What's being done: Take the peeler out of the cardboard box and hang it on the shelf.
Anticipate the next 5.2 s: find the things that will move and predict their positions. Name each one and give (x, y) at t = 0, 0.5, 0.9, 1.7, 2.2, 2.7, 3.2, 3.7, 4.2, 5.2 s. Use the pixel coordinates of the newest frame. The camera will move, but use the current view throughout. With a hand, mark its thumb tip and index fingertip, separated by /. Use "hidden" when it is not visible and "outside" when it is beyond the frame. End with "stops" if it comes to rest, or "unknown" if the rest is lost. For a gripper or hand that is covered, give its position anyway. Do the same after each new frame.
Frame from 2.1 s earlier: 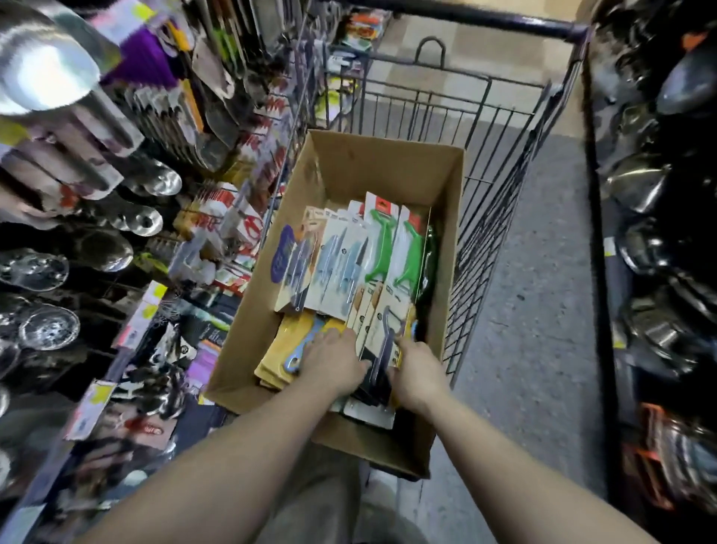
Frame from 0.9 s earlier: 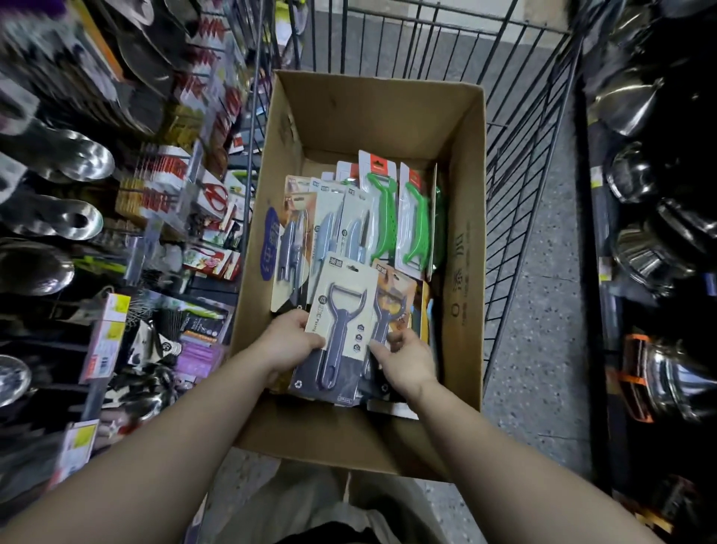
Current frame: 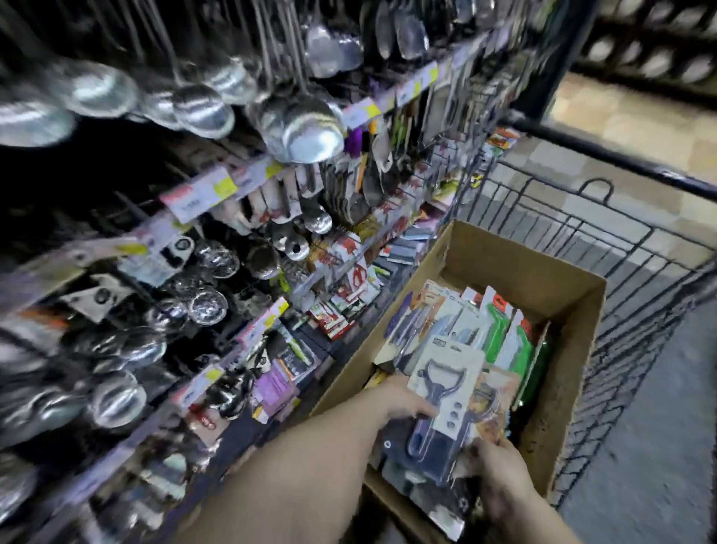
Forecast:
grey peeler on cream card: (436, 406) (337, 368) outside hidden hidden hidden hidden hidden hidden hidden
grey peeler on orange card: (484, 417) (404, 373) outside hidden hidden hidden hidden hidden hidden hidden
left hand: (447, 415)/(413, 389) (356, 376)/(338, 353) outside unknown
right hand: (473, 448)/(464, 449) (380, 372)/(380, 358) (2, 406)/(34, 362) unknown

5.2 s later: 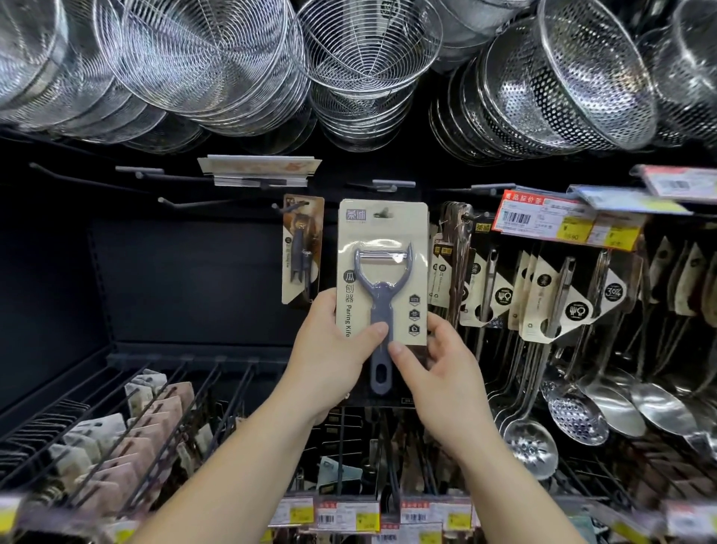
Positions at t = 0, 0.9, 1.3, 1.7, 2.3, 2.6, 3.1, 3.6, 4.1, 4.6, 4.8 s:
grey peeler on cream card: (382, 301) (366, 290) (363, 262) stops
left hand: (379, 325)/(363, 294) (359, 357)/(335, 365) (367, 453)/(352, 425) outside outside unknown
right hand: (389, 344)/(401, 318) (378, 341)/(397, 316) (394, 450)/(416, 416) outside unknown

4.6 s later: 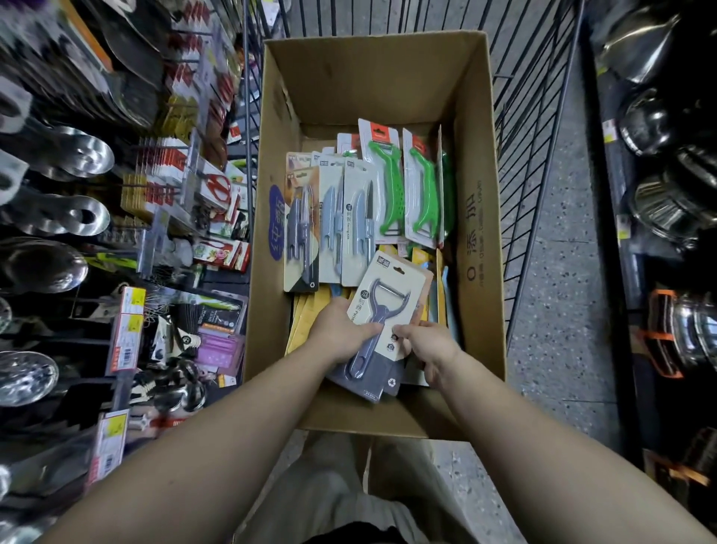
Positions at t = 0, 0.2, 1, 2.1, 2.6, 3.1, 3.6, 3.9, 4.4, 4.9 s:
grey peeler on cream card: (379, 325) (386, 332) (307, 366) hidden hidden hidden hidden hidden hidden hidden
grey peeler on orange card: (414, 325) (430, 324) (390, 321) hidden hidden hidden hidden hidden hidden hidden
left hand: (378, 325)/(359, 312) (389, 333)/(368, 319) (306, 376)/(299, 370) unknown
right hand: (396, 335)/(399, 329) (406, 339)/(399, 333) (369, 331)/(367, 314) unknown

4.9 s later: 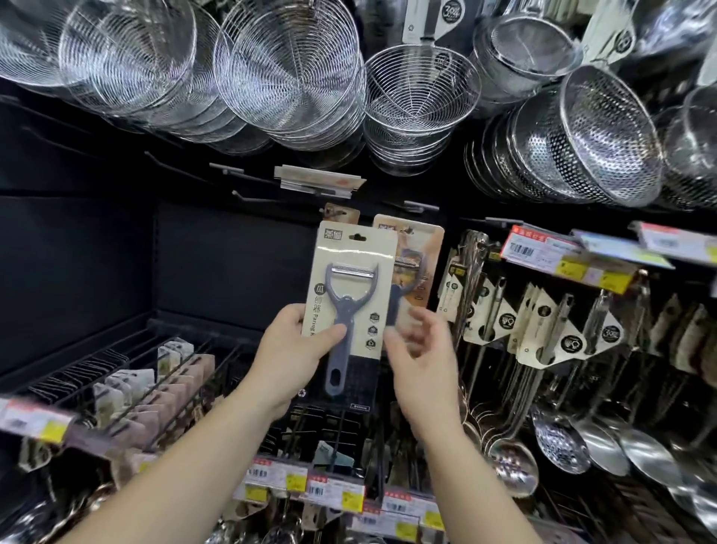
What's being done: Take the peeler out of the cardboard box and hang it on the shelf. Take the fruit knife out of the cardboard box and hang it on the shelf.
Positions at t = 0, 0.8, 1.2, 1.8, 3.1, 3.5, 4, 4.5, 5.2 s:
grey peeler on cream card: (347, 315) (400, 303) (398, 297) (393, 294) hidden hidden hidden hidden hidden
left hand: (340, 323)/(330, 312) (392, 311)/(383, 300) (385, 330)/(361, 333) (368, 359)/(339, 363) outside unknown
right hand: (384, 328)/(405, 306) (402, 337)/(412, 312) (398, 331)/(410, 308) (384, 364)/(410, 346) unknown

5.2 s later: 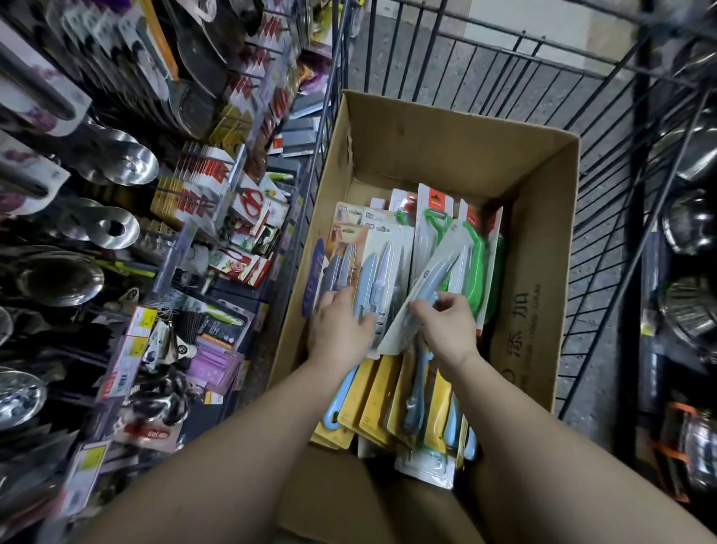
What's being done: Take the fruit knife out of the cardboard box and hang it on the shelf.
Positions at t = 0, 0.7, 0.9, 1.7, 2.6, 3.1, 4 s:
light blue fruit knife on white card: (429, 285) (453, 322) (455, 327) (470, 389) hidden hidden hidden
light blue fruit knife on white card: (381, 283) (411, 304) (407, 307) (392, 386) hidden hidden hidden
left hand: (372, 308)/(348, 283) (405, 315)/(377, 289) (398, 313)/(379, 296) (416, 414)/(392, 381) unknown
right hand: (414, 300)/(432, 297) (435, 327)/(458, 321) (446, 323)/(454, 323) (478, 389)/(463, 370) unknown

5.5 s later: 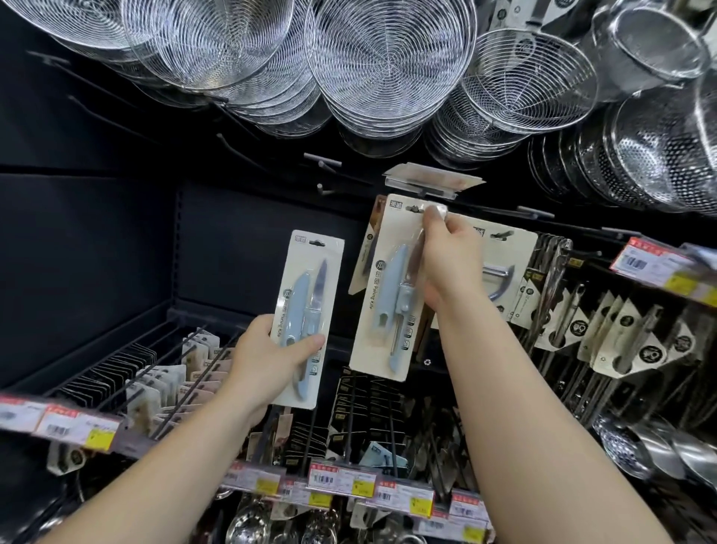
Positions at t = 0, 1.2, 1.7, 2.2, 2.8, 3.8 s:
light blue fruit knife on white card: (398, 288) (395, 286) (385, 271) (381, 274) hidden (351, 289)
light blue fruit knife on white card: (304, 319) (310, 334) (297, 326) (324, 318) (395, 291) (388, 279)
left hand: (322, 334)/(302, 323) (328, 349)/(312, 338) (314, 340)/(300, 329) (333, 340)/(320, 321) (394, 315)/(387, 296) (370, 328)/(368, 322)
right hand: (431, 207)/(429, 233) (413, 209)/(416, 226) (415, 208)/(404, 217) (395, 244)/(411, 233) (432, 212)/(422, 220) (425, 228)/(409, 231)

